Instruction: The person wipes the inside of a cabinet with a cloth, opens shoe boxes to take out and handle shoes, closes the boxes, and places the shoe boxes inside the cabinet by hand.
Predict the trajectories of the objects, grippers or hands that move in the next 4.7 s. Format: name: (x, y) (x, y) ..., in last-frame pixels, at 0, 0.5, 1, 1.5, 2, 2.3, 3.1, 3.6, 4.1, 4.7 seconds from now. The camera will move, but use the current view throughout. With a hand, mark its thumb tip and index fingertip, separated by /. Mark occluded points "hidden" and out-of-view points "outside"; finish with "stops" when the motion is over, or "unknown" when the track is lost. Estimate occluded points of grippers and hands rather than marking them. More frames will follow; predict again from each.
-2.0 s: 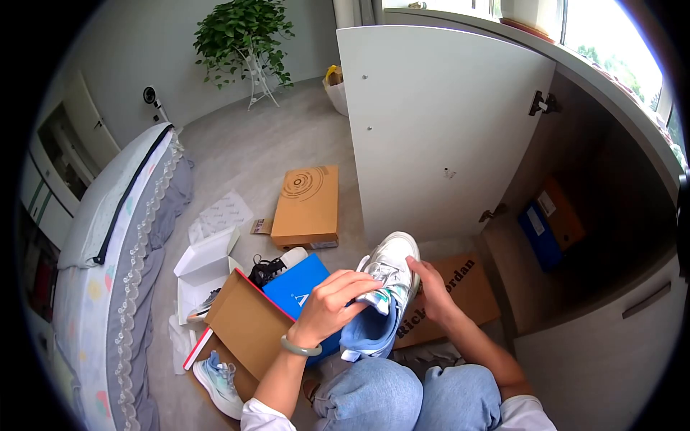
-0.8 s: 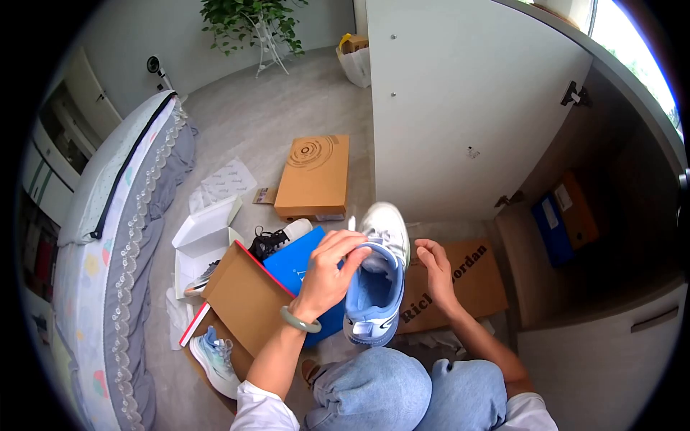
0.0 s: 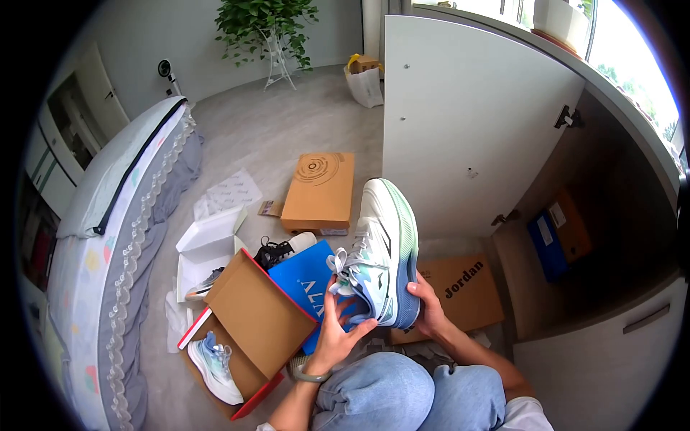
white and blue sneaker: (382, 256) (389, 271) (395, 286) (394, 287) (388, 285) (395, 289) (378, 285) (380, 292) (381, 299) (392, 290)
left hand: (378, 324)/(336, 277) (367, 330)/(343, 294) (358, 327)/(365, 321) (360, 328)/(371, 324) (366, 335)/(354, 304) (378, 337)/(354, 299) (364, 333)/(354, 322) (369, 341)/(364, 324) (355, 310)/(356, 299) (365, 306)/(373, 291)
right hand: (411, 282)/(395, 265) (425, 277)/(414, 247) (446, 276)/(449, 242) (441, 268)/(456, 246) (409, 284)/(404, 259) (419, 269)/(401, 272) (394, 292)/(394, 263) (410, 282)/(386, 288) (405, 282)/(377, 290) (406, 287)/(379, 293)

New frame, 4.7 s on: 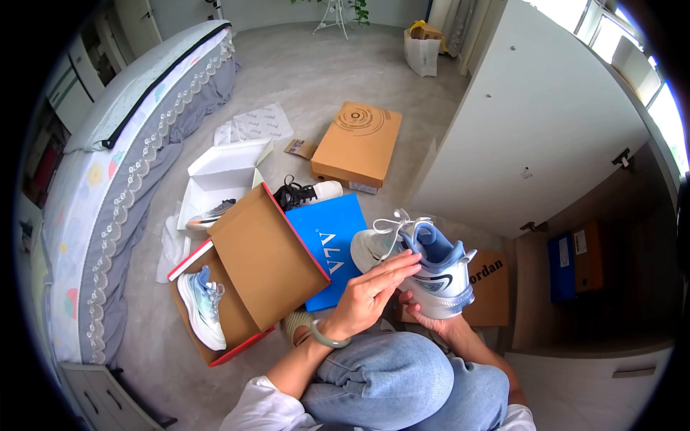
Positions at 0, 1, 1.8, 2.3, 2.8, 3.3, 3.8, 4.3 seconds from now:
left hand: (403, 280)/(418, 266) (377, 274)/(373, 272) (420, 255)/(411, 246) (406, 236)/(420, 220) (401, 226)/(418, 213) stops
right hand: (437, 267)/(409, 267) (461, 258)/(407, 252) (456, 258)/(421, 247) (450, 264)/(412, 260) (451, 263)/(414, 259) (448, 262)/(408, 258) (415, 267)/(410, 253) (439, 254)/(406, 250)

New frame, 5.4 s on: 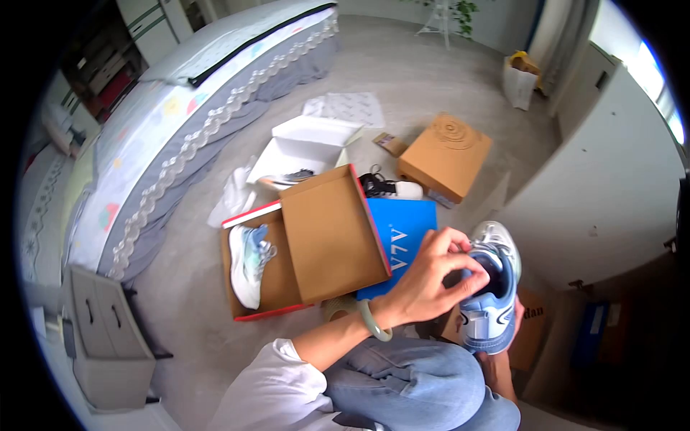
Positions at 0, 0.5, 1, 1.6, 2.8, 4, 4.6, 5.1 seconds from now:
white and blue sneaker: (491, 287) (466, 271) (283, 239) (273, 257) (284, 265) (274, 250) (284, 252) (283, 260)
left hand: (479, 285)/(480, 275) (434, 336)/(435, 308) (266, 286)/(263, 257) (272, 288)/(266, 278) (254, 266)/(254, 264) (266, 293)/(244, 270) (259, 285)/(238, 266) (244, 265)/(229, 252)
right hand: (519, 295)/(491, 281) (512, 299)/(487, 277) (474, 307)/(473, 274) (472, 308)/(468, 282) (478, 308)/(471, 292) (282, 272)/(267, 257) (275, 284)/(272, 268) (374, 220)/(387, 213)

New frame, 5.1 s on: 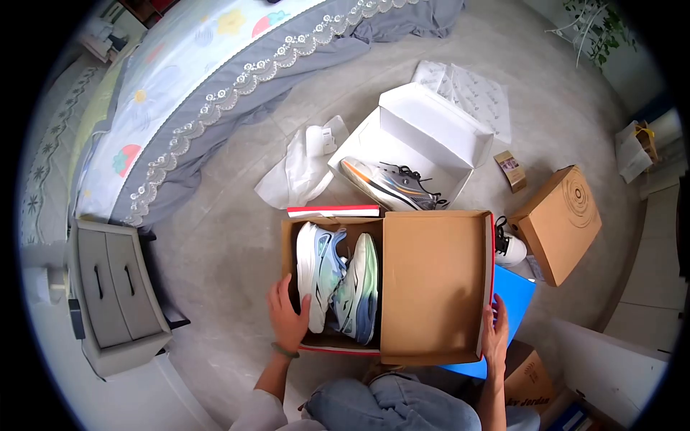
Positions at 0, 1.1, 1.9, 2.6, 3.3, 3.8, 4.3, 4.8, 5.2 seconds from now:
red shoe box: (386, 284) (391, 289) (388, 295) (378, 298) (329, 290) (334, 289) (360, 321) hidden hidden
left hand: (308, 295)/(290, 274) (325, 223)/(335, 216) (333, 224)/(331, 219) (324, 225)/(325, 220) (280, 256)/(286, 253) (282, 283)/(301, 278) (304, 327)/(299, 291) (467, 430)/(510, 379) unknown
right hand: (485, 307)/(497, 294) (486, 319)/(492, 301) (464, 331)/(484, 302) (423, 319)/(452, 273) (358, 337)/(360, 311) (377, 321)/(385, 302) (397, 334)/(405, 306) outside/(581, 404) outside

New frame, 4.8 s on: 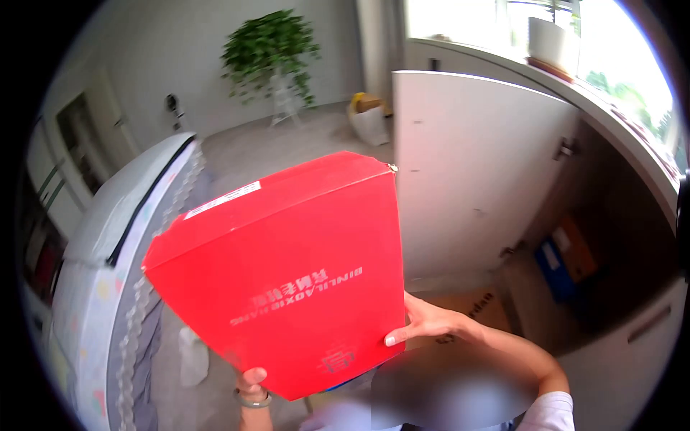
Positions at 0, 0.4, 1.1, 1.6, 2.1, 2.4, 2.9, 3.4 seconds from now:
red shoe box: (293, 275) (623, 309) (592, 223) (589, 217) (513, 211) stops
gray and orange sneaker with black laces: (295, 298) (295, 298) (295, 298) (295, 298) (295, 298) (298, 297) (293, 281) (301, 303)
left hand: (258, 372)/(250, 330) (537, 320)/(509, 245) (450, 283)/(454, 278) (371, 292)/(376, 293) (306, 307)/(304, 299) (281, 316)/(280, 309) (283, 311)/(277, 308) (273, 325)/(269, 284)
right hand: (384, 342)/(374, 281) (541, 361)/(531, 336) (605, 250)/(617, 253) (595, 253)/(604, 260) (382, 304)/(370, 293) (331, 310)/(323, 300) (313, 312)/(311, 312) (306, 309)/(314, 312)

